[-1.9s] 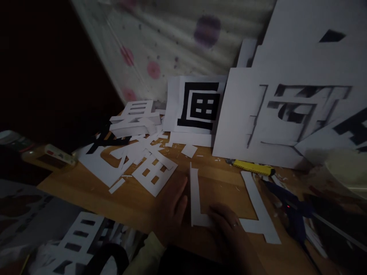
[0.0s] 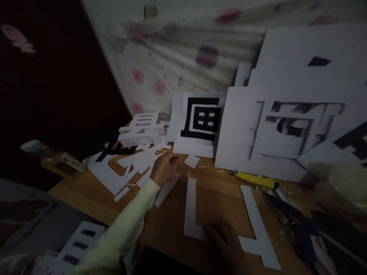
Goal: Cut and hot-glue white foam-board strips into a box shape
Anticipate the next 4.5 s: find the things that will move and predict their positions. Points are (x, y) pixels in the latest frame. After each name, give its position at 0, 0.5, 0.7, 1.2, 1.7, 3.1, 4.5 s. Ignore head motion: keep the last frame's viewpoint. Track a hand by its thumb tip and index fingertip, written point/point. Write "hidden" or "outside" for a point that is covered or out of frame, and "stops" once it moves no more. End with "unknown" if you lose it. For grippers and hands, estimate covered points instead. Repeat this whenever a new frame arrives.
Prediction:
small white foam-board piece: (192, 161) (192, 161) (194, 162) (199, 163) (210, 178) (207, 180) (207, 179)
left hand: (179, 160)/(179, 161) (188, 160)/(182, 157) (189, 160)/(183, 159) (193, 162)/(191, 161) (198, 173)/(203, 174) (195, 173)/(199, 175) (194, 171)/(200, 173)

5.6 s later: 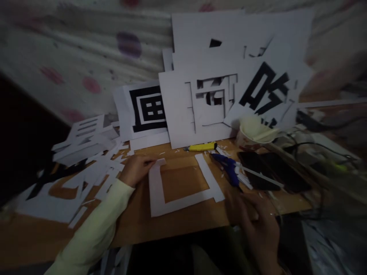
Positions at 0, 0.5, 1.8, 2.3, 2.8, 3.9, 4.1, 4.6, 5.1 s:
yellow utility knife: (201, 147) (201, 147) (184, 171) (171, 176) (173, 177) (172, 176) stops
right hand: (238, 201)/(237, 195) (224, 188)/(221, 187) (181, 175)/(178, 168) (169, 185)/(167, 172) (166, 183)/(167, 172) (164, 182)/(165, 171) stops

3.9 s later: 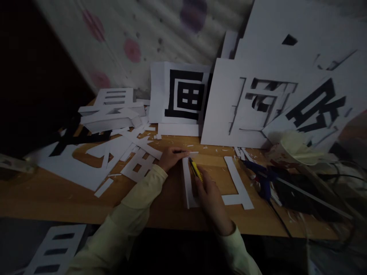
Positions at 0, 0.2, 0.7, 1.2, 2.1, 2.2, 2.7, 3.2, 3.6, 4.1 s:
small white foam-board piece: (193, 154) (193, 154) (193, 154) (193, 155) (194, 145) (202, 135) (253, 109) (228, 82) (219, 75) (219, 68)
yellow utility knife: (197, 171) (197, 171) (196, 170) (196, 170) (251, 145) (261, 141) (341, 97) (284, 92) (244, 98) (234, 94)
left hand: (190, 153)/(190, 152) (190, 153)/(190, 152) (190, 154)/(190, 152) (190, 153)/(191, 152) (191, 140)/(190, 140) (197, 129)/(195, 129) (259, 115)/(238, 101) (226, 76)/(213, 84) (219, 70)/(211, 80) (219, 66)/(214, 77)

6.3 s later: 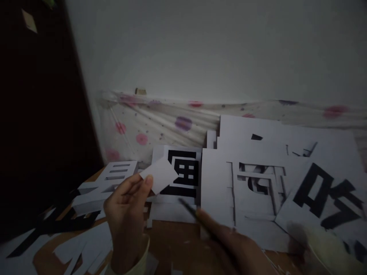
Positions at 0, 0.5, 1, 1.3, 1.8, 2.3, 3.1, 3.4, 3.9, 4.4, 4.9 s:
small white foam-board piece: (160, 175) (230, 231) (229, 229) (215, 222) (205, 242) (195, 261) (178, 266) (177, 267) (176, 268) (175, 268) (175, 273)
yellow utility knife: (201, 218) (264, 216) (262, 208) (256, 214) (286, 225) (230, 254) (224, 259) (223, 258) (223, 255) (222, 258) (221, 259)
left hand: (154, 176)/(149, 178) (225, 213)/(219, 225) (229, 214)/(223, 232) (222, 214)/(207, 233) (239, 219)/(232, 207) (195, 260)/(194, 251) (177, 260)/(178, 261) (175, 263)/(175, 262) (173, 262)/(174, 261) (171, 261)/(175, 263) (170, 259)/(175, 267)
right hand: (220, 237)/(209, 211) (236, 215)/(243, 238) (240, 215)/(238, 223) (237, 215)/(254, 236) (262, 235)/(280, 250) (225, 260)/(223, 249) (216, 263)/(214, 254) (216, 264)/(213, 254) (216, 263)/(214, 253) (215, 265)/(214, 258) (215, 265)/(213, 257)

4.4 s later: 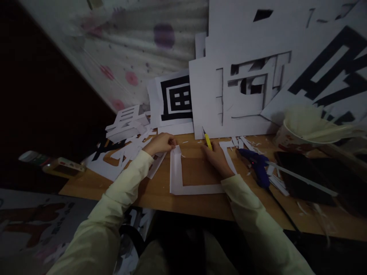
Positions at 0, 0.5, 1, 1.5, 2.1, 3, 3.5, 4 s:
yellow utility knife: (208, 141) (207, 142) (205, 142) (197, 149) (197, 148) (197, 149) (200, 150) (199, 151)
right hand: (203, 145)/(204, 144) (202, 145)/(203, 144) (201, 146)/(203, 143) (198, 153)/(200, 146) (199, 153)/(201, 146) (199, 153)/(201, 148) (189, 155)/(188, 154) (210, 137)/(206, 135)

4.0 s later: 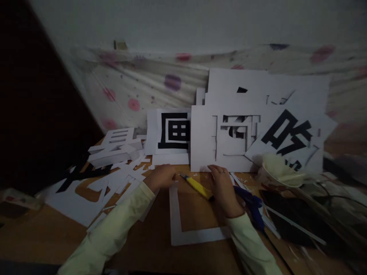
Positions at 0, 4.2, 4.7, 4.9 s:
small white foam-board piece: (173, 184) (212, 171) stops
blue hot glue gun: (251, 202) (266, 219) (262, 220) (260, 220)
left hand: (174, 180)/(172, 183) (205, 167)/(200, 163) (206, 170)/(202, 166) (209, 170)/(202, 166)
right hand: (209, 173)/(204, 170) (263, 231)/(240, 229) unknown

